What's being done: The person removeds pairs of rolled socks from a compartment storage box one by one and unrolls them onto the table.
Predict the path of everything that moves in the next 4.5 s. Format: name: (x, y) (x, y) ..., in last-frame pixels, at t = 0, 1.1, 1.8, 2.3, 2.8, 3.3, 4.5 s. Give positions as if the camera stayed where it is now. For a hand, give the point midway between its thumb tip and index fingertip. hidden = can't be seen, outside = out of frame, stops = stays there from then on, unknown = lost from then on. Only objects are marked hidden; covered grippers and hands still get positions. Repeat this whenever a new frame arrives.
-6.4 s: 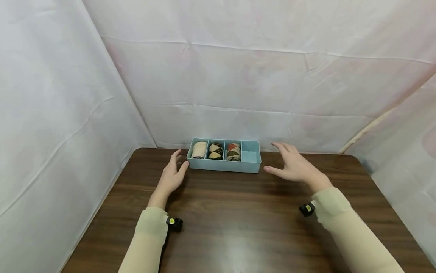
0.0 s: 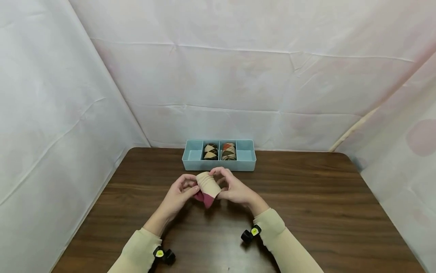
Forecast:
cream sock with purple stripes and maroon toe: (207, 187) (208, 193) (208, 191) (208, 192) (207, 192) (203, 195) (192, 202)
cream sock with purple stripes and maroon toe: (208, 186) (209, 191) (209, 189) (209, 189) (208, 190) (205, 192) (202, 201)
left hand: (197, 185) (197, 194) (196, 197) (197, 198) (197, 199) (194, 201) (179, 215)
right hand: (210, 187) (204, 194) (208, 186) (209, 185) (210, 187) (206, 191) (197, 184)

